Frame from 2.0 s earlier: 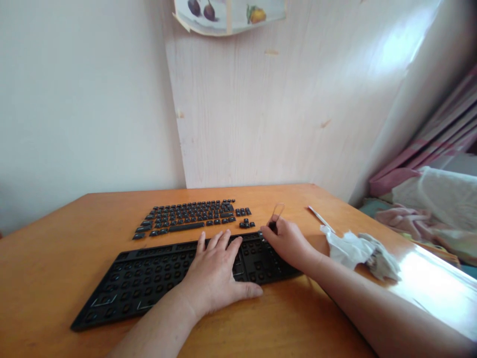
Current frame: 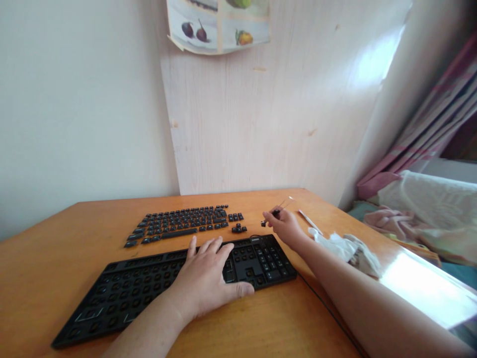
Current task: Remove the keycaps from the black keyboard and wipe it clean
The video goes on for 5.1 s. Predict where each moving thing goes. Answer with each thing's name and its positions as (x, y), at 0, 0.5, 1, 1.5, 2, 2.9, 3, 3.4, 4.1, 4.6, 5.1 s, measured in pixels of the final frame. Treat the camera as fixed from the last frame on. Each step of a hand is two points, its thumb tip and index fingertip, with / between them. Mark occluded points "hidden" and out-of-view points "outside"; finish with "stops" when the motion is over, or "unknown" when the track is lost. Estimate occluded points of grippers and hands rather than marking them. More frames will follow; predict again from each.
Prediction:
wire keycap puller with black handle: (277, 213) (259, 231) (260, 242) (266, 232) (282, 209) (261, 208) (255, 211) (255, 217) (265, 212) (263, 214) (261, 216)
small black keycap: (263, 224) (239, 243) (238, 244) (246, 229) (265, 217) (250, 226) (250, 226) (251, 225) (260, 224) stops
left hand: (248, 287)/(234, 246) (240, 242)/(240, 238) (237, 247)/(235, 240) (235, 242)/(233, 234) (238, 260)/(239, 249) (238, 264)/(239, 252) stops
right hand: (265, 213)/(268, 220) (246, 234)/(248, 238) (244, 246)/(242, 239) (251, 234)/(249, 231) (271, 211)/(270, 213) (254, 207)/(256, 214) (252, 216)/(253, 219) (254, 230)/(251, 227) (261, 221)/(264, 226) (261, 225)/(260, 223) (263, 225)/(255, 222)

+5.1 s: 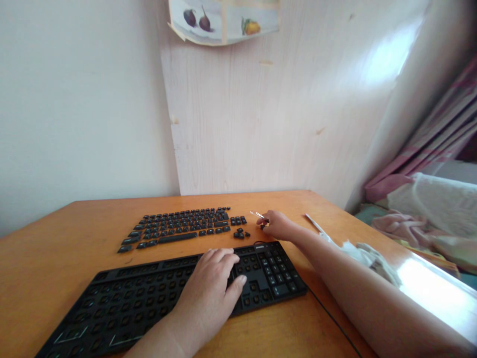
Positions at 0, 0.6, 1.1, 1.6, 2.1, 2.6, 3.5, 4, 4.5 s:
wire keycap puller with black handle: (265, 220) (257, 225) (255, 225) (255, 225) (254, 226) (254, 226) (256, 224) (251, 228) (249, 229)
right hand: (267, 229)/(258, 226) (250, 233)/(247, 230) (250, 238)/(246, 234) (252, 235)/(252, 232) (253, 236)/(252, 233) (249, 239)/(248, 236) (252, 235)/(248, 232) (245, 239)/(244, 235) (245, 238)/(245, 236)

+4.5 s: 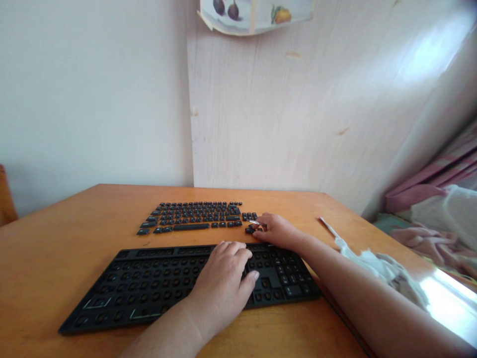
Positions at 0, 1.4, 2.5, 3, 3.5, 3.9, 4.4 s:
wire keycap puller with black handle: (261, 226) (271, 217) (270, 223) (272, 222) (271, 222) (270, 222) (266, 222)
right hand: (256, 234)/(256, 232) (269, 228)/(263, 226) (267, 232)/(267, 230) (269, 232)/(264, 229) (266, 232)/(263, 231) (266, 233)/(263, 231) (262, 227)/(251, 224)

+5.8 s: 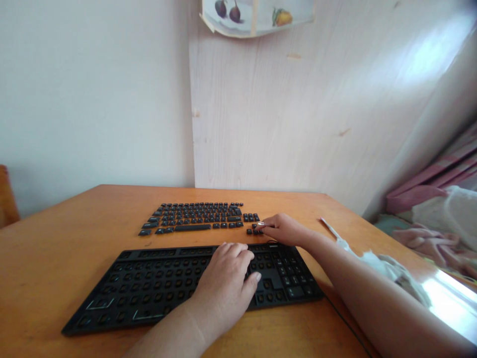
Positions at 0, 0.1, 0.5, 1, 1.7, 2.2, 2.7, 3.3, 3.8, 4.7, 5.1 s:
wire keycap puller with black handle: (267, 226) (267, 226) (266, 225) (266, 226) (261, 231) (261, 232) (264, 227) (269, 224) (269, 213) (301, 203) (308, 214)
right hand: (262, 231)/(260, 235) (262, 231)/(260, 235) (262, 227)/(258, 231) (261, 229)/(254, 228) (259, 235)/(249, 233) (259, 235)/(248, 232) (259, 231)/(250, 230) (266, 232)/(262, 232) (265, 220)/(263, 219) (298, 188)/(293, 203) (299, 213)/(298, 212)

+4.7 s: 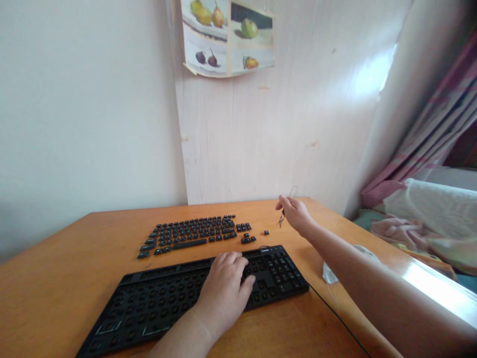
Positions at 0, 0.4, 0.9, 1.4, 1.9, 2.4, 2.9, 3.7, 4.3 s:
wire keycap puller with black handle: (285, 209) (291, 218) (285, 231) (280, 237) (276, 238) (280, 238) (286, 231) (273, 254) (272, 258)
small black keycap: hidden hidden hidden hidden hidden hidden (276, 249) (253, 259) (251, 255)
left hand: (251, 277)/(252, 267) (252, 276)/(251, 267) (251, 276)/(250, 266) (252, 275)/(252, 265) (252, 276)/(252, 265) (255, 281)/(252, 270) (254, 280)/(252, 268) (255, 260)/(256, 255) (244, 253)/(243, 253)
right hand: (280, 197)/(279, 210) (283, 218)/(283, 217) (275, 235)/(280, 242) (272, 243)/(275, 249) (266, 245)/(275, 253) (271, 244)/(279, 254) (277, 238)/(282, 247) (259, 257)/(259, 263) (259, 261)/(257, 262)

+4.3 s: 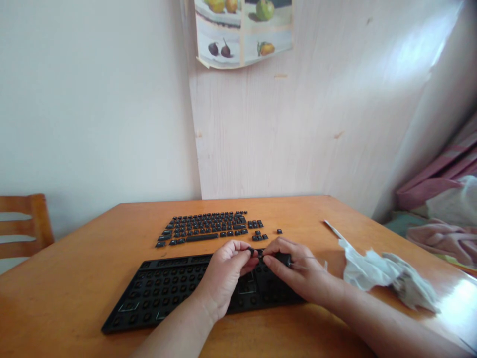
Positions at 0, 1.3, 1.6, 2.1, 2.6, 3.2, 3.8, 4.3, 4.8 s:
wire keycap puller with black handle: (283, 259) (291, 240) (308, 223) (297, 226) (293, 229) (295, 229) (297, 226) (302, 224) (297, 227)
small black keycap: (260, 254) (270, 240) (292, 222) (284, 230) (283, 229) (290, 229) stops
left hand: (253, 251)/(253, 251) (256, 252)/(254, 247) (254, 248)/(252, 247) (257, 254)/(256, 254) (258, 255)/(257, 255) stops
right hand: (269, 260)/(266, 262) (277, 243)/(272, 238) (296, 225)/(295, 225) (292, 231)/(289, 230) (290, 232)/(284, 228) (291, 234)/(291, 230) (294, 230)/(293, 233) (298, 229)/(296, 230) (293, 232)/(289, 231)

